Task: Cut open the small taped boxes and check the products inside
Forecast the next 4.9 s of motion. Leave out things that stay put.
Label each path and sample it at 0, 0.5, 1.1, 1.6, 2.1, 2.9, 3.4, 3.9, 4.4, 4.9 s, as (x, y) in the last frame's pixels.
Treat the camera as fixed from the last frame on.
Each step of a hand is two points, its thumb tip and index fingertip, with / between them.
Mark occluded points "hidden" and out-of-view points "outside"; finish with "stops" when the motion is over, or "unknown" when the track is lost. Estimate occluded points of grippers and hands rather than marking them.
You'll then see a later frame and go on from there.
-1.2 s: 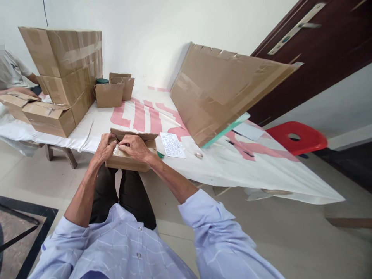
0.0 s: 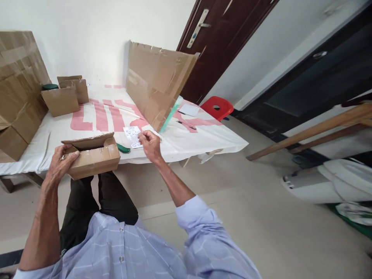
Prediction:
strip of clear tape: (137, 136) (161, 134) (158, 135) (160, 138) (158, 139) stops
right hand: (137, 133)/(139, 138) (163, 134)/(166, 136) (160, 135)/(162, 133) (162, 138)/(160, 137) (158, 140)/(158, 137) (115, 150)/(109, 149) (112, 153)/(111, 157) (112, 174)/(109, 180) (114, 163)/(116, 162) (115, 148)/(111, 142)

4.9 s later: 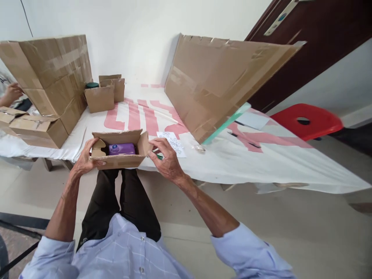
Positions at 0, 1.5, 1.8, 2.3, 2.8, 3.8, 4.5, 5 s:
small cardboard box: (120, 152) (118, 142) (119, 146) (111, 143) (111, 143) (111, 143) (115, 139) (113, 139)
purple tissue pack: (122, 149) (119, 146) (120, 141) (132, 130) (116, 121) (113, 86) (93, 113) (98, 110)
left hand: (106, 162)/(100, 139) (106, 155)/(102, 131) (106, 156)/(103, 132) (107, 148)/(99, 109) (110, 119)/(106, 119) (98, 83)/(101, 88) (94, 116)/(84, 109) (95, 112)/(90, 110)
right hand: (149, 151)/(146, 144) (122, 144)/(122, 146) (120, 135)/(120, 138) (123, 115)/(130, 117) (126, 116)/(121, 117) (130, 75)/(124, 87) (126, 143)/(123, 135) (123, 143)/(119, 134)

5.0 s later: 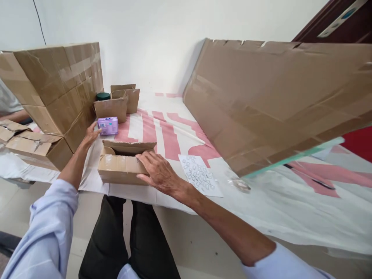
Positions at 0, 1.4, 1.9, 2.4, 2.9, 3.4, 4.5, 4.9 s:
small cardboard box: (125, 164) (111, 113) stops
small cardboard box: (40, 150) (40, 150) (40, 150) (54, 154) (117, 178) (125, 183) (129, 189) (132, 187)
green utility knife: (176, 191) (176, 191) (176, 191) (176, 191) (176, 191) (167, 182) (124, 181) (175, 177)
left hand: (104, 129)/(99, 125) (121, 125)/(117, 123) (61, 151)/(54, 140) (45, 151)/(32, 147) (97, 186)/(91, 161) (105, 204)/(96, 176) (109, 203)/(107, 180) (108, 200)/(105, 177)
right hand: (138, 174)/(133, 160) (138, 183)/(135, 180) (138, 186)/(134, 184) (138, 184)/(134, 183) (146, 181)/(140, 178) (170, 187)/(169, 185) (121, 177)/(128, 178) (169, 173)/(176, 176)

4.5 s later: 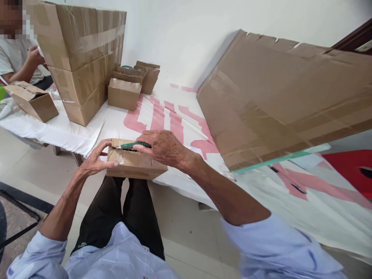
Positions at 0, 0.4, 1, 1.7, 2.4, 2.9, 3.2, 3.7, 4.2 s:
small cardboard box: (134, 160) (137, 159) (137, 154) (135, 151) (136, 153) (137, 152) (135, 148) stops
green utility knife: (137, 145) (181, 148) (173, 165) stops
strip of clear tape: hidden hidden hidden hidden hidden (125, 149) (144, 154) (167, 148) (195, 151)
left hand: (119, 163)/(117, 147) (118, 161)/(116, 145) (122, 159)/(117, 139) (123, 168)/(117, 134) (122, 169)/(119, 138) (124, 164)/(121, 142) (125, 159)/(120, 139) (125, 162)/(119, 141) (122, 157)/(118, 136)
right hand: (133, 144)/(138, 148) (175, 146)/(179, 151) (170, 150)/(166, 150) (149, 144)/(145, 148) (125, 146)/(124, 150) (123, 149)/(121, 153) (140, 152)/(138, 156) (168, 147)/(168, 151) (195, 149)/(196, 155)

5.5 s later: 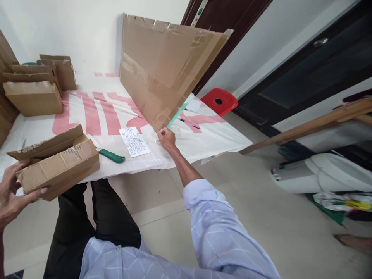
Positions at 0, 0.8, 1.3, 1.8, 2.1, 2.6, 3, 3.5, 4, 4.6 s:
small cardboard box: (58, 165) (61, 166) (63, 173) (63, 173) (63, 173) (70, 179) (73, 182) (70, 180) (69, 177) (59, 194)
strip of clear tape: (158, 136) (160, 139) (161, 141) (159, 146) (157, 147) (155, 148) stops
right hand: (158, 134)/(159, 135) (161, 138)/(160, 137) (161, 141)/(161, 139) (159, 146)/(162, 138) (124, 147)/(124, 136) (81, 186)/(77, 171) (84, 187)/(82, 172) (93, 179)/(97, 155) (90, 175)/(95, 153) (71, 205)/(65, 197)

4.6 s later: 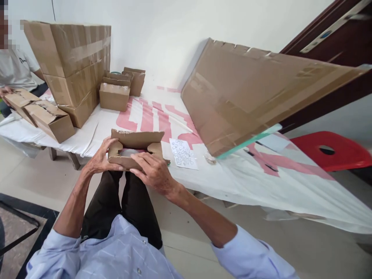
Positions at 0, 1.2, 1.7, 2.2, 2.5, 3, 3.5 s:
white and teal wet wipes pack: (129, 153) (137, 137) (138, 120) (128, 94) (125, 106) (145, 25) (114, 93)
left hand: (123, 171)/(120, 141) (120, 161)/(116, 129) (124, 128)/(113, 91) unknown
right hand: (132, 166)/(128, 160) (143, 142)/(137, 128) (151, 116)/(150, 94) (140, 91)/(136, 92) (134, 100)/(133, 107) (179, 42)/(166, 25) (147, 125)/(147, 114)

